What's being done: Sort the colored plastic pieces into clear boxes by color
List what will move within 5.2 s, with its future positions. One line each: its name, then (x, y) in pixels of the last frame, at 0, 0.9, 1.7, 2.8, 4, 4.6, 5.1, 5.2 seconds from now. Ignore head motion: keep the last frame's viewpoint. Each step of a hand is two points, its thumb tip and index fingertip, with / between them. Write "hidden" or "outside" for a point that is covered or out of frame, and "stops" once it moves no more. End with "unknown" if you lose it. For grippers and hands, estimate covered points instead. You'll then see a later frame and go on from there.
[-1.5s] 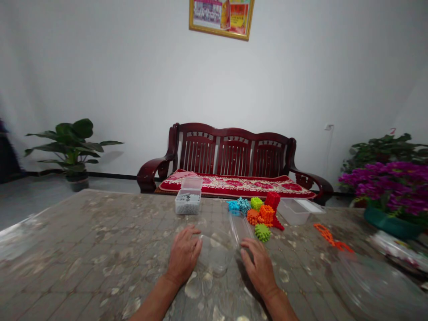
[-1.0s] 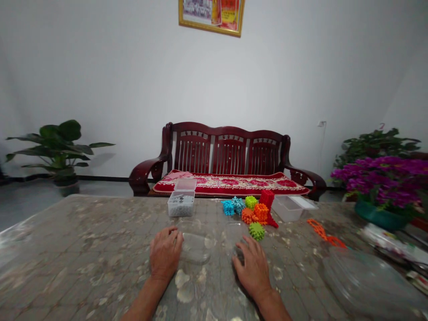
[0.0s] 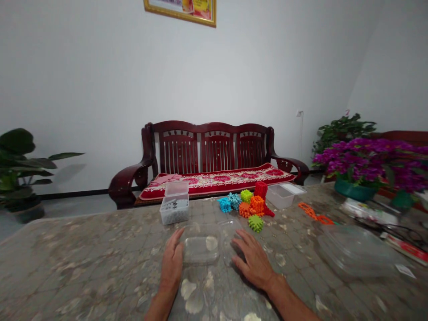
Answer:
clear hinged plastic box: (211, 246) (211, 246) (211, 246) (211, 246) (211, 246) (210, 252) (201, 253) (203, 253)
stack of green gears: (255, 223) (255, 222) (283, 222) stops
orange gear piece: (245, 210) (245, 210) (245, 210) (246, 211) (255, 232) (257, 240) stops
left hand: (179, 243)/(183, 232) (181, 239)/(180, 229) (180, 239)/(179, 230) (181, 239)/(180, 230) (174, 247)/(177, 232) (171, 249)/(178, 237) (172, 246)/(180, 240) (174, 245)/(182, 241)
right hand: (235, 257)/(232, 243) (255, 228)/(264, 212) (282, 226)/(292, 217) (253, 222)/(253, 221) (266, 241)/(264, 245) (248, 264)/(243, 264) (237, 249)/(228, 247) (238, 249)/(227, 244)

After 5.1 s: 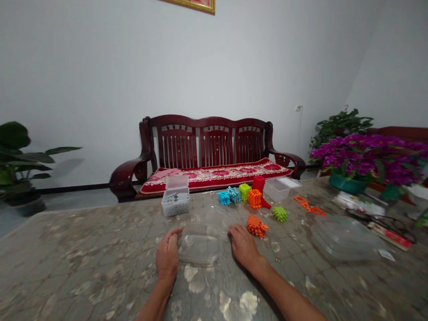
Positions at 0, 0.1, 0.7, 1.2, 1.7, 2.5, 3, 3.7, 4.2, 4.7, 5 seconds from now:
clear hinged plastic box: (202, 241) (203, 241) (218, 238) stops
small solid orange gear: hidden hidden (253, 220) (252, 216) (209, 241) stops
orange triangular lattice piece: hidden hidden hidden hidden hidden (255, 223) (250, 220) (227, 246) (223, 246) (221, 240) (220, 237)
left hand: (174, 235)/(182, 230) (176, 234)/(184, 230) (201, 239)/(202, 233) (200, 235)/(201, 225) (201, 236)/(202, 226) (204, 239)/(205, 227) stops
right hand: (235, 238)/(227, 236) (236, 237)/(226, 233) (253, 224)/(254, 212) (252, 222)/(253, 209) (220, 245)/(213, 230) (259, 226)/(256, 215) (250, 223)/(247, 211) (250, 226)/(243, 222) (234, 245)/(224, 253) (237, 238)/(226, 242) (258, 221)/(254, 213)

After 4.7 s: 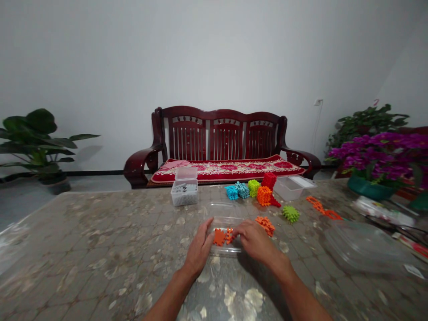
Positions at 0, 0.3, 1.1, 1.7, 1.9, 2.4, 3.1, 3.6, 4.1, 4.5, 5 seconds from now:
orange triangular lattice piece: hidden hidden (262, 244) (258, 249) (258, 252) (255, 256) (231, 235) (225, 239) stops
right hand: (244, 234)/(233, 237) (267, 219)/(263, 210) (272, 222)/(264, 214) (264, 252)/(253, 249) (266, 253)/(254, 249) (265, 258)/(260, 252) (244, 235)/(237, 230) (234, 236)/(225, 239) (227, 240)/(228, 240) (234, 237)/(226, 240) (236, 240)/(229, 243)

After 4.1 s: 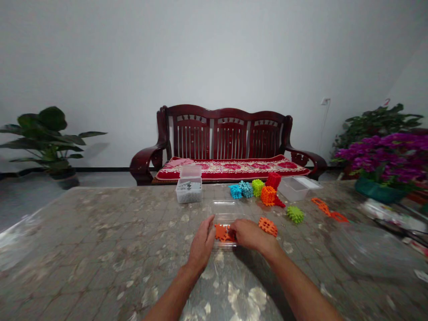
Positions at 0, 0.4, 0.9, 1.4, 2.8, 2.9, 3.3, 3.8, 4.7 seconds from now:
small solid orange gear: (219, 232) (219, 232) (219, 232) (219, 232) (219, 232) (219, 232) (217, 232) (225, 229) (233, 231)
right hand: (231, 239)/(231, 239) (237, 236)/(229, 238) (240, 239)/(232, 241) (239, 243)/(235, 243) (238, 234)/(228, 236) (234, 232)/(224, 227) (222, 238)/(218, 231) (232, 226)/(230, 229) (240, 224)/(238, 228)

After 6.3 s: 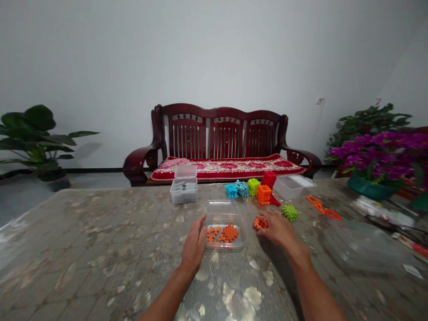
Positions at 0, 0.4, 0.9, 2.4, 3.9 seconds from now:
large perforated orange gear: (261, 223) (261, 222) (255, 214) (213, 232) (213, 232)
orange ring gear: hidden hidden (261, 228) (260, 222) (232, 233)
right hand: (263, 229)/(259, 213) (266, 229)/(261, 213) (258, 222)/(253, 206) (260, 228)/(257, 217) (267, 232)/(258, 219)

